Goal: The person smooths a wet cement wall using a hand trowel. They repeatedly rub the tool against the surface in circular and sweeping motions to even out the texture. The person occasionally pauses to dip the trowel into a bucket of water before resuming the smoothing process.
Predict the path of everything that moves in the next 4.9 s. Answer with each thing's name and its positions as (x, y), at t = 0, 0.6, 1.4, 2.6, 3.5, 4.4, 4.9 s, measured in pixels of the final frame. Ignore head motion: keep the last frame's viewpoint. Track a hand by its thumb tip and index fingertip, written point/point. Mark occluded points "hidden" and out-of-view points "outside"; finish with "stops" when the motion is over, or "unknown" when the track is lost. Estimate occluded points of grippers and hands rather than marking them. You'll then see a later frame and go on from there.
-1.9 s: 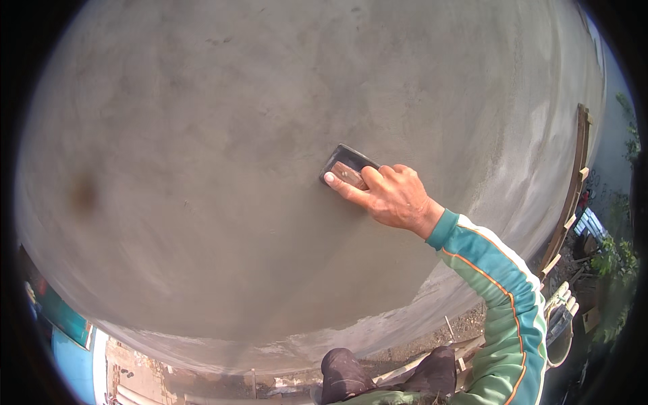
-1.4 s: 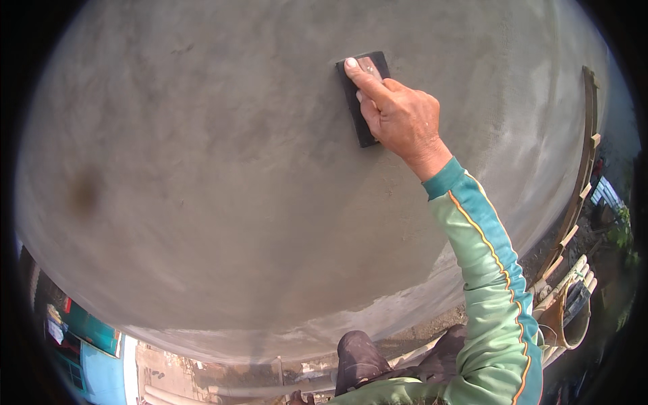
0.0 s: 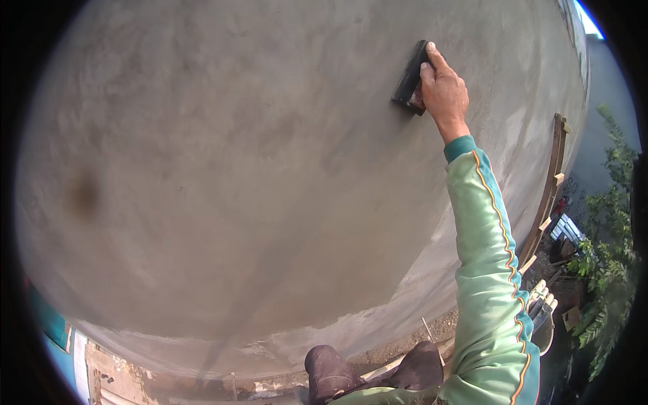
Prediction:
black hand trowel with wooden handle: (416, 79) (412, 60) (403, 44) (423, 92) (368, 121) (427, 51) (189, 76)
right hand: (428, 66)/(429, 46) (420, 44)/(416, 21) (414, 27)/(412, 7) (427, 84)/(424, 60) (371, 114)/(358, 86) (440, 34)/(436, 16) (185, 79)/(166, 61)

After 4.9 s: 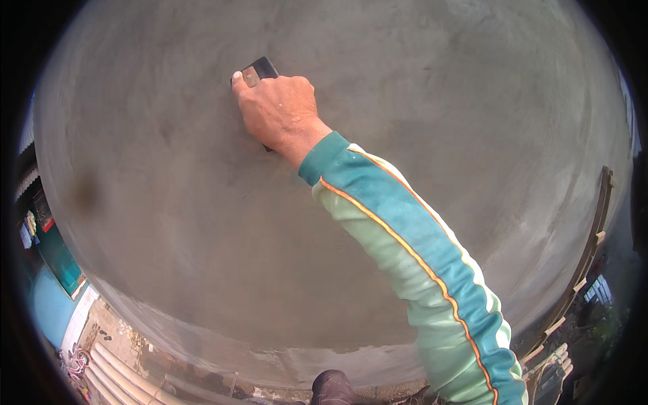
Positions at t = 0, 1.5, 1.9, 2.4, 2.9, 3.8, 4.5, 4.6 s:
black hand trowel with wooden handle: (265, 97) (473, 205) (482, 177) (486, 172) (490, 178) (485, 185) (489, 207) (488, 207)
left hand: outside/(266, 404) (308, 364)/(300, 345) (333, 284)/(327, 239) (327, 129)/(348, 83) (323, 113)/(331, 62) unknown
right hand: (261, 100)/(244, 78) (470, 201)/(475, 180) (484, 173)/(486, 151) (489, 166)/(489, 146) (493, 172)/(494, 151) (485, 182)/(484, 161) (489, 202)/(492, 181) (487, 201)/(491, 180)

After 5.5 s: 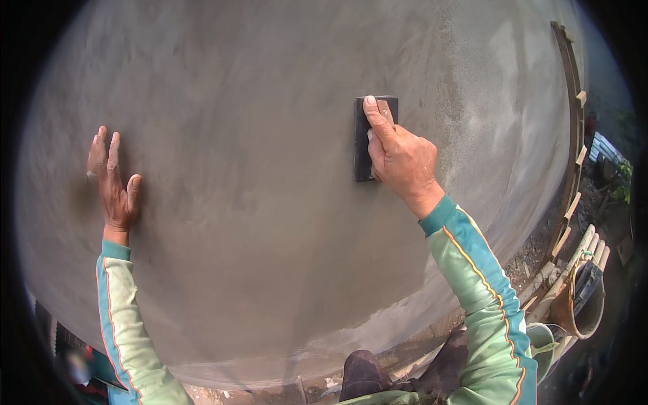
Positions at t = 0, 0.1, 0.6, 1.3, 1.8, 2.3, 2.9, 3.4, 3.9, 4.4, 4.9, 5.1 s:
black hand trowel with wooden handle: (375, 139) (390, 119) (440, 83) (378, 63) (549, 265) (560, 301) (565, 335) (412, 22) (438, 206) (434, 225) (430, 241) (390, 222)
right hand: (380, 126)/(370, 96) (403, 102)/(396, 72) (444, 76)/(442, 53) (378, 60)/(366, 29) (552, 258)/(547, 236) (503, 360)/(503, 361) (566, 320)/(562, 306) (427, 19)/outside (439, 201)/(453, 183) outside (426, 243)/(437, 231) (388, 228)/(400, 209)

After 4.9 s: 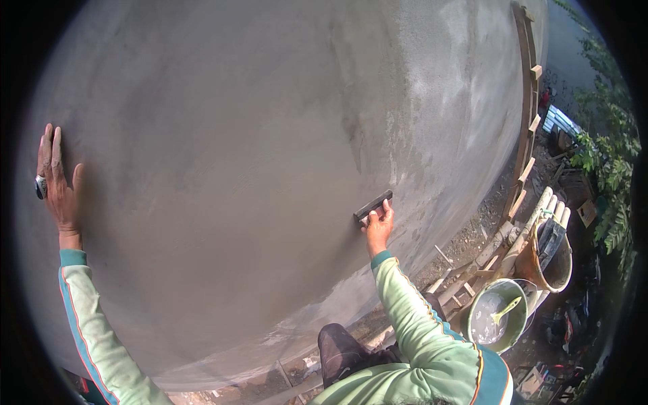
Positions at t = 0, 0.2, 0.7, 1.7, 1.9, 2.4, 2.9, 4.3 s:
black hand trowel with wooden handle: (374, 209) (329, 192) (355, 32) outside outside outside outside (244, 149)
left hand: (76, 161)/(56, 129) (67, 182)/(49, 150) (76, 169)/(53, 134) (76, 180)/(51, 143) (81, 171)/(55, 134) (77, 175)/(53, 141) (79, 172)/(55, 139) (74, 180)/(51, 140)
right hand: (370, 211)/(379, 198) (327, 199)/(337, 178) (346, 37)/(336, 14) outside outside outside outside (272, 145)/(241, 145)

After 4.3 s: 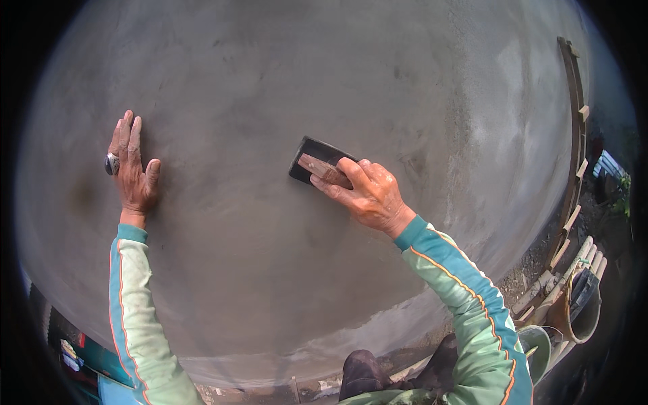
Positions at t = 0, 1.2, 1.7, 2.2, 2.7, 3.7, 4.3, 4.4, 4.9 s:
black hand trowel with wooden handle: (328, 170) (373, 101) (371, 105) (391, 76) (428, 55) (411, 21) outside (402, 1) (385, 8)
right hand: (352, 170)/(327, 166) (386, 118)/(366, 104) (388, 104)/(370, 87) (403, 64)/(392, 44) (434, 48)/(421, 23) (419, 25)/(407, 3) (401, 5)/outside (401, 2)/outside (389, 12)/outside

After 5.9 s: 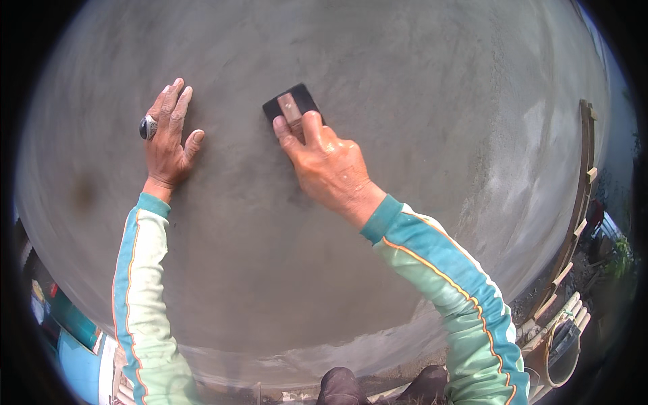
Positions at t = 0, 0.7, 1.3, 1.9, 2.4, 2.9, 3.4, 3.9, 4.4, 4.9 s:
black hand trowel with wooden handle: (299, 124) (281, 94) (292, 17) (465, 201) (466, 210) (471, 194) (450, 191) (432, 224) (423, 213) (447, 142)
left hand: (205, 129)/(190, 87) (205, 130)/(191, 86) (208, 129)/(192, 85) (203, 125)/(189, 81) (197, 126)/(181, 84) (189, 125)/(180, 85) (188, 125)/(178, 84) (189, 123)/(181, 83) (193, 123)/(185, 83) (188, 125)/(178, 86)
right hand: (315, 148)/(295, 119) (301, 106)/(278, 85) (293, 29)/(284, 14) (463, 206)/(472, 188) (463, 212)/(471, 195) (472, 192)/(477, 172) (447, 198)/(447, 176) (433, 231)/(432, 212) (424, 222)/(417, 205) (450, 152)/(441, 133)

